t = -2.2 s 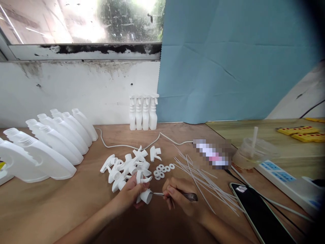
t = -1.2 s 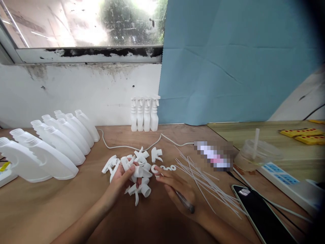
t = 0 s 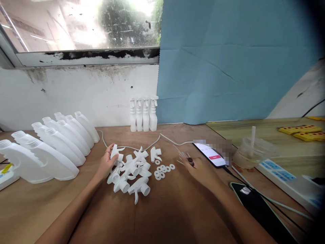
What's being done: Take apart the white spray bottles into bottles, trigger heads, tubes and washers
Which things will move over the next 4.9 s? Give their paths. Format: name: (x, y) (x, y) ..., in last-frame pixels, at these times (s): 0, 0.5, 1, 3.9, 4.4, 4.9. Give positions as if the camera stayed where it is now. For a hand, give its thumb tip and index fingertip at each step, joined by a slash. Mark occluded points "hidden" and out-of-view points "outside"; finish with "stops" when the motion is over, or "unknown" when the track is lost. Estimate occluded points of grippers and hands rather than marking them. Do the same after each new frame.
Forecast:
small screwdriver: (189, 161) (182, 170) (185, 172) (203, 151) (189, 167) (181, 204)
white plastic bottle: (133, 120) (133, 120) (134, 120) hidden (19, 185) (19, 185)
white trigger head: (133, 101) (133, 101) (134, 103) (195, 142) (179, 149) (147, 184)
left hand: (119, 152)/(116, 144) (126, 144)/(125, 140) (135, 121)/(131, 119) unknown
right hand: (182, 157)/(189, 172) (175, 163)/(179, 175) (177, 163)/(180, 175) (194, 147)/(192, 143) (180, 156)/(177, 147) (164, 198)/(157, 173)

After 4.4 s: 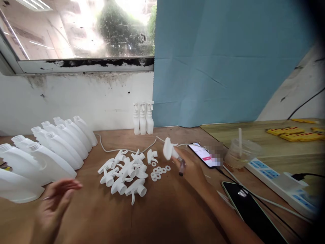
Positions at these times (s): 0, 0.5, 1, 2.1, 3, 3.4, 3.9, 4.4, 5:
small screwdriver: (182, 167) (173, 201) (171, 192) (169, 192) (164, 206) (174, 194) (181, 184) (178, 192) (176, 193)
white trigger head: (170, 149) (140, 179) (133, 179) (133, 180) (132, 180) (122, 168) (119, 161) (122, 155) hidden
right hand: (174, 157)/(171, 148) (158, 196)/(152, 173) (164, 191)/(150, 188) (157, 189)/(151, 193) (153, 198)/(142, 194) (162, 183)/(152, 177) (171, 172)/(161, 167) (167, 179)/(160, 179) (165, 180)/(160, 183)

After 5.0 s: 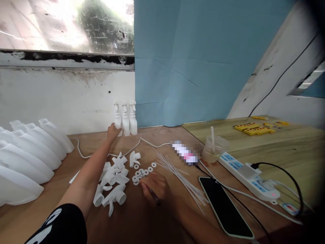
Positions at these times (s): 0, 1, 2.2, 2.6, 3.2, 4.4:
small screwdriver: (154, 197) (167, 168) (177, 149) (181, 146) (170, 156) (146, 193)
white plastic bottle: (118, 125) (129, 207) hidden hidden outside outside
white trigger head: (116, 106) (151, 157) (160, 144) (169, 142) (160, 145) (95, 188)
left hand: (121, 128)/(116, 124) (124, 239)/(121, 190) unknown
right hand: (144, 184)/(139, 188) (152, 163)/(148, 166) (165, 149)/(165, 152) (169, 147)/(170, 144) (164, 150)/(164, 141) (135, 195)/(128, 187)

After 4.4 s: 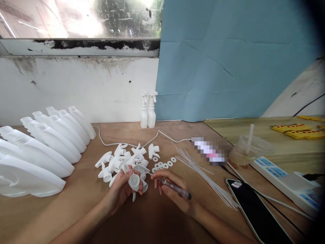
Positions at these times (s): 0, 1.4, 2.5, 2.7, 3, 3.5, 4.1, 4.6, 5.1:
small screwdriver: (175, 188) (173, 200) (165, 210) (169, 201) (187, 180) (177, 181) (183, 182) (188, 180) (193, 170)
white trigger head: (134, 178) (136, 186) (137, 185) (133, 176) (119, 160) (124, 166) (126, 157) hidden hidden
white plastic bottle: (144, 117) (144, 117) (144, 117) (144, 117) (144, 117) (144, 117) (144, 117) (145, 117) (132, 134)
white trigger head: (145, 98) (145, 98) (145, 98) (145, 98) (145, 98) (145, 98) (145, 98) (145, 98) (135, 87)
left hand: (133, 170)/(134, 171) (140, 180)/(136, 184) (137, 172)/(138, 176) (134, 171)/(134, 169) (126, 162)/(122, 153) (130, 170)/(128, 153) (133, 153)/(133, 145) (149, 120)/(141, 113) (121, 132)/(125, 121)
right hand: (163, 188)/(155, 179) (157, 194)/(157, 201) (151, 206)/(145, 199) (156, 195)/(152, 190) (172, 167)/(168, 168) (163, 173)/(158, 186) (169, 168)/(167, 182) (174, 166)/(172, 180) (177, 158)/(172, 159)

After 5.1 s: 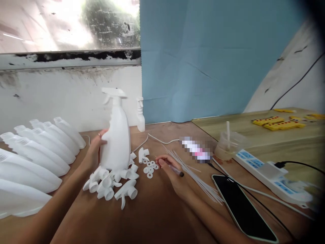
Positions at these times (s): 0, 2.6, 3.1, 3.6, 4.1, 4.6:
small screwdriver: (175, 170) (184, 152) (156, 191) (165, 171) (161, 182) (160, 195)
white plastic bottle: (116, 141) outside stops
white trigger head: (114, 96) (177, 138) (125, 181) (112, 184) stops
right hand: (160, 160)/(157, 161) (177, 145)/(177, 138) (141, 178)/(136, 171) (152, 164)/(148, 171) (149, 181)/(140, 184) (146, 191)/(136, 195)

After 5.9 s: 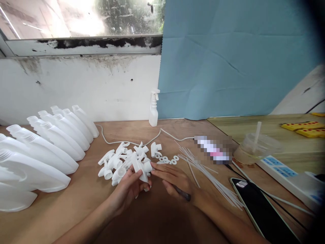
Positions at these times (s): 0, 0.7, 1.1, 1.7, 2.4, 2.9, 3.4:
small screwdriver: (180, 192) (201, 165) (217, 167) (171, 121) (159, 118) (201, 189) (250, 220)
white trigger head: (142, 168) (131, 161) (131, 159) hidden hidden hidden hidden
white plastic bottle: (153, 115) (153, 115) (153, 115) (153, 115) (148, 117) (148, 171) (156, 231)
white trigger head: (155, 94) (155, 94) (155, 94) (155, 94) (144, 92) (216, 140) (243, 202)
bunch of thin white tubes: (212, 179) (214, 181) (216, 182) (217, 191) (217, 191) (217, 191) hidden
left hand: (142, 170)/(145, 167) (129, 167)/(134, 154) (125, 163)/(133, 153) (122, 158)/(128, 154) (119, 155)/(122, 148) (134, 202)/(140, 195) outside/(117, 226)
right hand: (164, 179)/(151, 172) (183, 155)/(172, 163) (199, 162)/(198, 178) (164, 121)/(164, 124) (152, 118)/(155, 120) (180, 174)/(173, 173) (212, 189)/(199, 176)

